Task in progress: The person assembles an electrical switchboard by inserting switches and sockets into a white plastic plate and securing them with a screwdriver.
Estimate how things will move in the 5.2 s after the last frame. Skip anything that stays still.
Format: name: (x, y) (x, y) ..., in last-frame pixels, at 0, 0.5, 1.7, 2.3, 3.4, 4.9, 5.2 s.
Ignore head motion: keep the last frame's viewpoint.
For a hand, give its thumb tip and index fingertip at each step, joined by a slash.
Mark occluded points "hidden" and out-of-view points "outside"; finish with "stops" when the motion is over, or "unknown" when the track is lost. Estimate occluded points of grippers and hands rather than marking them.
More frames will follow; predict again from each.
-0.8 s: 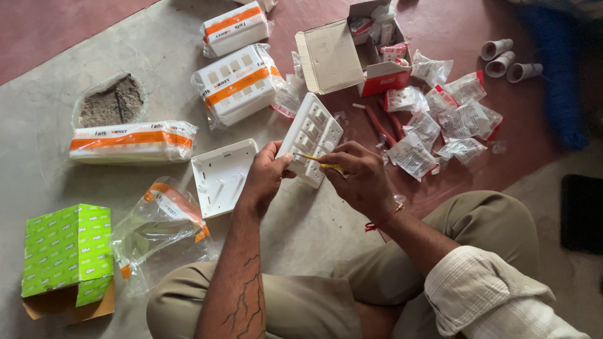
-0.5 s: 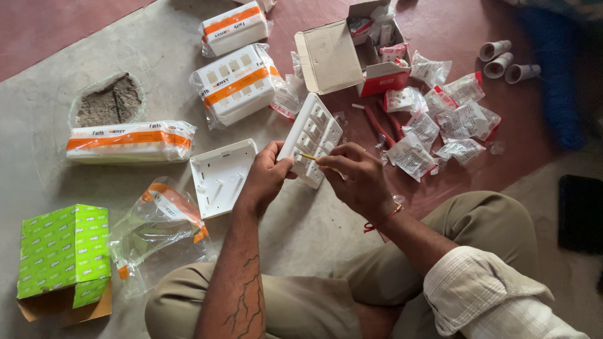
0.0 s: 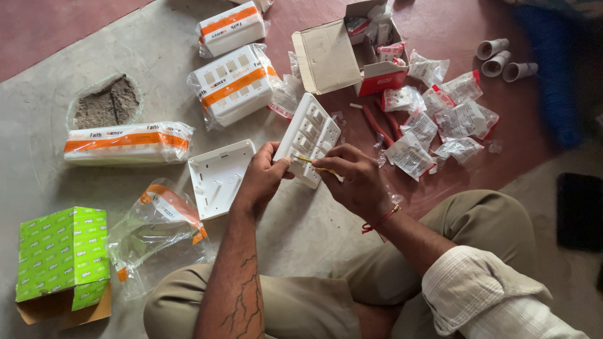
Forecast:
left hand: (289, 158)/(291, 149) (289, 159)/(293, 150) (291, 166)/(282, 146) (294, 169)/(282, 145) (311, 160)/(287, 147) (311, 158)/(289, 149) (312, 155)/(290, 149)

